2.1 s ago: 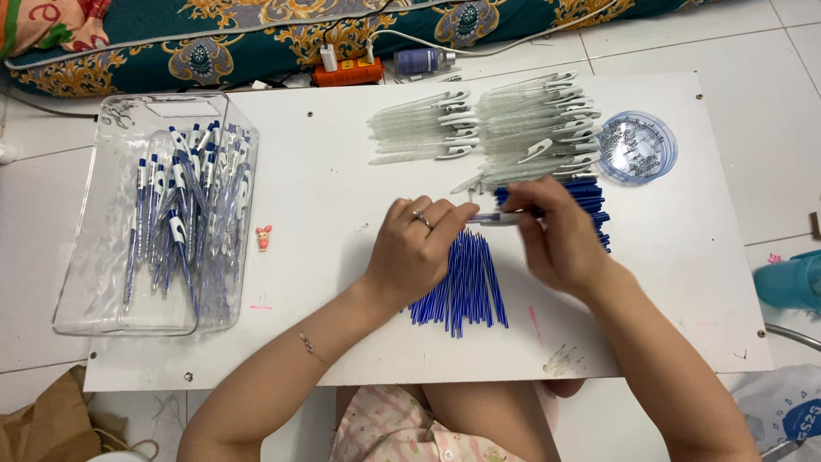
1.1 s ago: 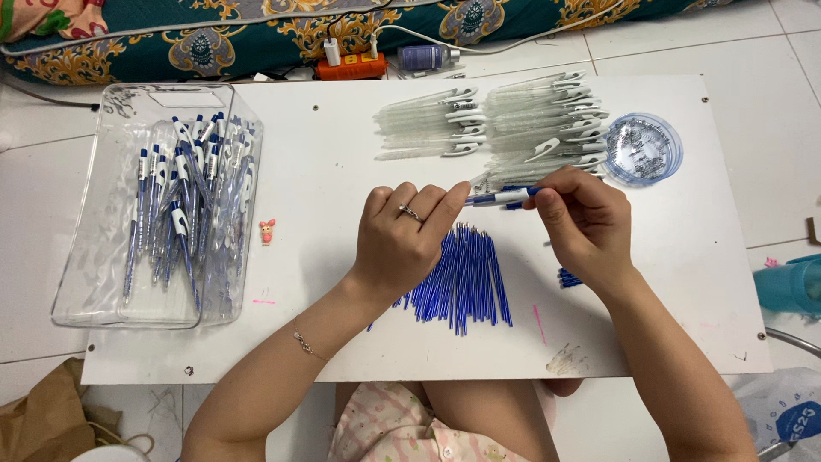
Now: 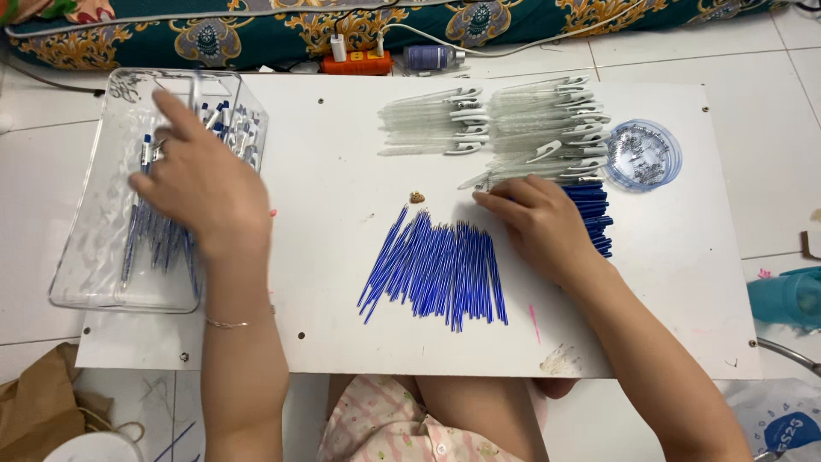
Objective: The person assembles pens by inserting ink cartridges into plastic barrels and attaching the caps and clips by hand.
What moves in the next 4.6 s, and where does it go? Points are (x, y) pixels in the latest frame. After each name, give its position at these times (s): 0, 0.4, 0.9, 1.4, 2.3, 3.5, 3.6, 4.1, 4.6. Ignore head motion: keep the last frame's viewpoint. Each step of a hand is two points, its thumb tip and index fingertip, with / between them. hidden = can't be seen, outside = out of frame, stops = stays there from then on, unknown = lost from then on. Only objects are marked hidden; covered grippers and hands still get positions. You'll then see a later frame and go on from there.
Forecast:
thin blue ink cartridge: (382, 257) (382, 257) (402, 245) (426, 225) (447, 217) (416, 199) stops
small metal spring: hidden hidden (482, 211) (487, 210) (498, 207) (450, 170) stops
left hand: (214, 161)/(155, 94) (268, 147)/(253, 125) (416, 238)/(405, 237) (443, 214)/(440, 214) (451, 212)/(459, 221) (439, 177)/(435, 181) stops
right hand: (502, 201)/(475, 198) (499, 218)/(490, 225) (490, 215)/(489, 211) (492, 215)/(494, 212) (512, 202)/(522, 223) (493, 194)/(486, 192) (493, 190)/(483, 188) (492, 184)/(483, 189) (485, 181)/(476, 168)

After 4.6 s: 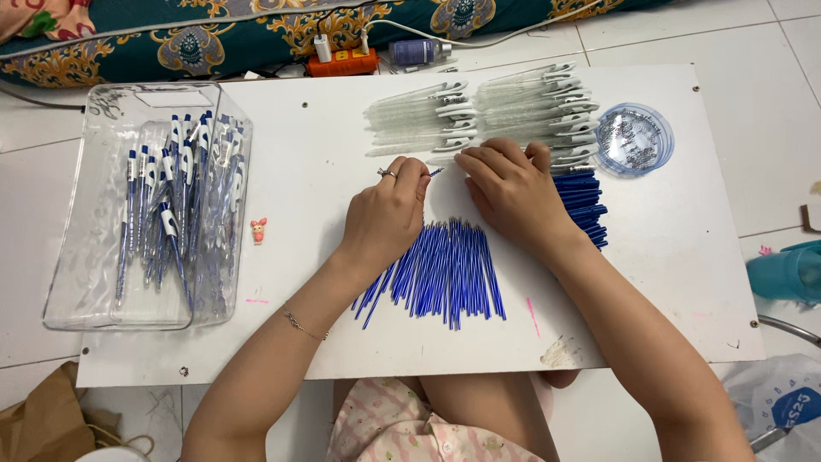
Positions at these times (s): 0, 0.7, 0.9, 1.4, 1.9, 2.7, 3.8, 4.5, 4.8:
thin blue ink cartridge: (402, 199) (404, 201) (408, 198) (419, 214) hidden hidden hidden hidden hidden
small metal spring: (436, 172) (437, 174) (443, 173) (461, 190) hidden hidden hidden hidden hidden
clear pen barrel with white clip: (500, 158) (492, 164) (504, 162) (540, 156) (457, 188) (390, 148) (399, 193) (426, 197) (432, 208)
dark blue pen plunger: hidden hidden hidden hidden hidden (528, 213) (529, 224) (547, 180) (546, 190)
left hand: (426, 177)/(422, 182) (424, 180)/(422, 188) (431, 180)/(428, 186) (448, 195)/(447, 202) (444, 209)/(471, 202) (382, 141)/(407, 123) (401, 152)/(412, 196) (453, 193)/(453, 180) (451, 197)/(457, 193)
right hand: (470, 175)/(459, 163) (469, 164)/(468, 161) (507, 160)/(509, 152) (582, 143)/(563, 137) (502, 191)/(495, 186) (532, 152)/(535, 150) (520, 235)/(519, 231) (530, 175)/(519, 162) (527, 177)/(528, 177)

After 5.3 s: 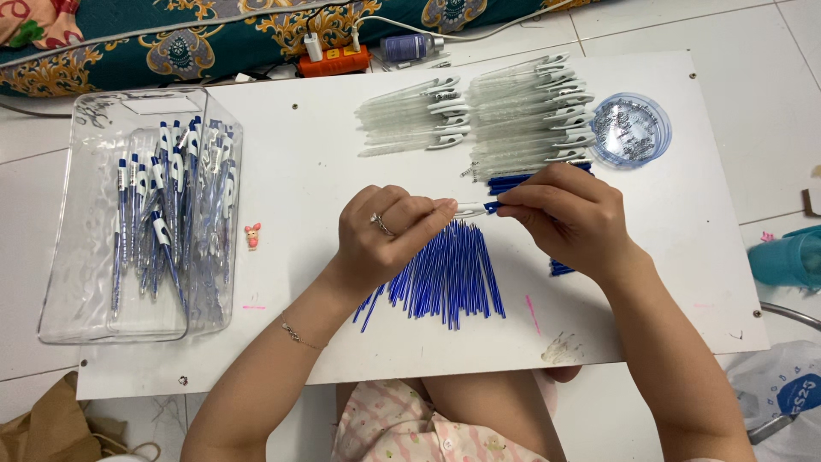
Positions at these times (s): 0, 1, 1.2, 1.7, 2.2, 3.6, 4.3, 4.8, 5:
clear pen barrel with white clip: (430, 210) (424, 215) (429, 223) (309, 181) hidden (158, 175) stops
dark blue pen plunger: (508, 205) (490, 212) (474, 219) hidden hidden hidden hidden hidden hidden
small metal spring: hidden hidden hidden hidden hidden (462, 196) (465, 200) (467, 185) (487, 180)
left hand: (449, 201)/(451, 208) (453, 209)/(446, 215) (457, 215)/(451, 222) (340, 149)/(342, 139) (205, 159)/(171, 135) (429, 224)/(409, 209) (440, 232)/(461, 209) (451, 211)/(439, 199) (431, 203)/(424, 204)
right hand: (499, 196)/(499, 195) (491, 214)/(493, 206) (481, 219)/(485, 213) (472, 214)/(476, 184) (484, 206)/(483, 179) (476, 208)/(475, 198) (472, 197)/(483, 201) (482, 182)/(489, 185) (494, 173)/(496, 175)

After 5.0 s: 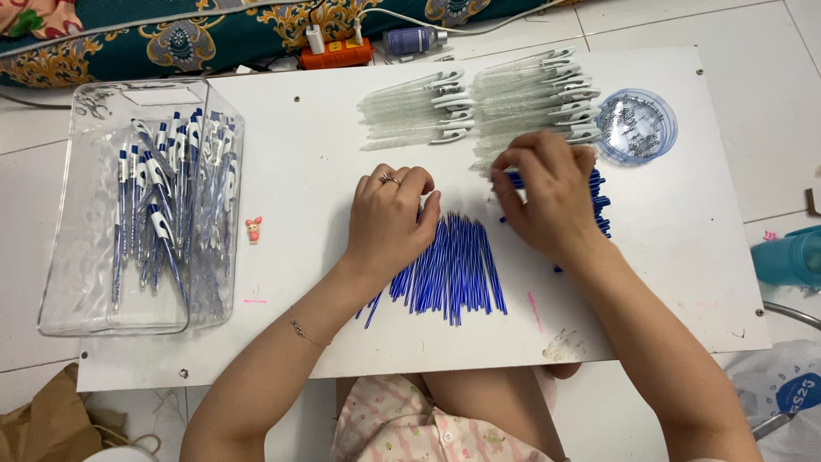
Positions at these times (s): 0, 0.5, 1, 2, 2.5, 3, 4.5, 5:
thin blue ink cartridge: hidden hidden (399, 239) (432, 236) (450, 210) (497, 178) (526, 167) (439, 177)
small metal spring: (490, 173) (515, 159) (501, 169) (471, 205) hidden hidden hidden hidden
clear pen barrel with white clip: (413, 141) (413, 141) (413, 141) (413, 141) (413, 141) (410, 157) (461, 185) (441, 174)
left hand: (434, 196)/(427, 197) (407, 232)/(386, 226) (410, 214)/(400, 221) (449, 214)/(450, 222) (418, 168)/(438, 175) (384, 159)/(393, 149) (425, 198)/(467, 186) (430, 185)/(459, 175)
right hand: (497, 167)/(499, 169) (520, 155)/(522, 159) (509, 161)/(509, 167) (480, 193)/(479, 197) (473, 200)/(472, 202) (496, 184)/(491, 178) (514, 180)/(501, 159) (539, 212)/(539, 202)

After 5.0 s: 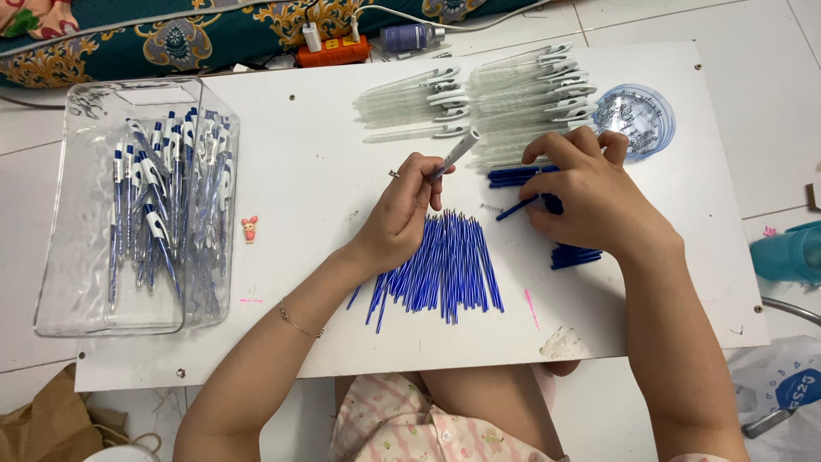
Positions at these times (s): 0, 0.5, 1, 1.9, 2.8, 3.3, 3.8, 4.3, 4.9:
thin blue ink cartridge: (434, 176) (432, 170) (439, 163) (452, 171) (451, 184) hidden hidden hidden hidden
clear pen barrel with white clip: (436, 173) (435, 168) (444, 162) (453, 171) (451, 184) (285, 93) hidden hidden hidden
dark blue pen plunger: (518, 207) (518, 212) (533, 163) (525, 171) (491, 186) hidden hidden hidden hidden
thin blue ink cartridge: (371, 265) (371, 265) (371, 265) (371, 265) (371, 265) (371, 265) (371, 265) (378, 260) (386, 254)
left hand: (425, 184)/(454, 173) (418, 177)/(447, 164) (396, 197)/(439, 159) (412, 169)/(446, 155) (429, 177)/(446, 171) (272, 141)/(273, 91) (217, 173)/(174, 139) (381, 260)/(365, 262) (382, 244)/(379, 266)
right hand: (535, 211)/(535, 200) (527, 220)/(532, 210) (564, 151)/(551, 163) (530, 159)/(530, 165) (506, 188)/(502, 184) (506, 182)/(514, 165) (491, 211)/(490, 212) (489, 210)/(493, 210) (481, 213)/(487, 213)

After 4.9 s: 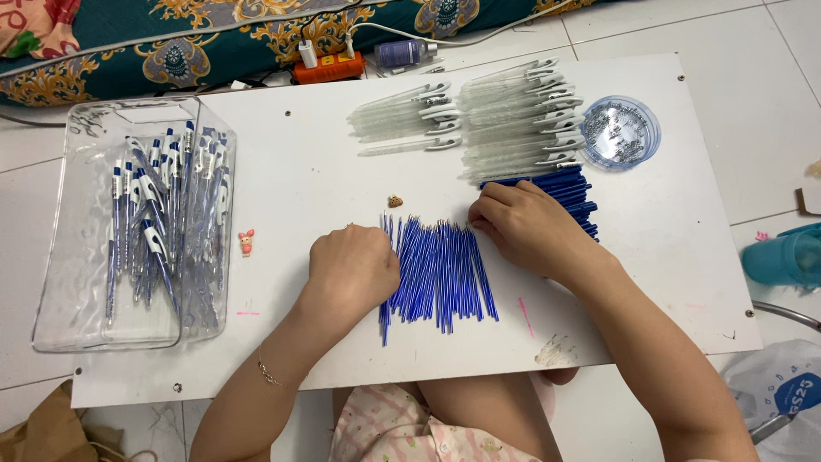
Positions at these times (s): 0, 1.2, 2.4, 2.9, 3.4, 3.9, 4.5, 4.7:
thin blue ink cartridge: (378, 263) (424, 232) (514, 200) (570, 152) (578, 149) (529, 182) (436, 202) (434, 195)
small metal spring: (471, 225) (468, 211) hidden (511, 175) (508, 175) hidden hidden hidden
clear pen barrel with white clip: (409, 148) (409, 148) (411, 147) (408, 159) (450, 199) (450, 206) (438, 200) (437, 194)
left hand: (376, 253)/(372, 275) (436, 220)/(438, 227) (394, 174)/(408, 152) (383, 184)/(411, 171) (416, 213)/(454, 208) (425, 214)/(462, 213) (430, 203)/(456, 203) (434, 197)/(452, 191)
right hand: (472, 222)/(478, 222) (481, 203)/(473, 206) (515, 174)/(512, 174) (519, 172)/(515, 165) (528, 165)/(526, 159) (495, 197)/(495, 176) (513, 210)/(516, 205) (504, 222)/(506, 214)

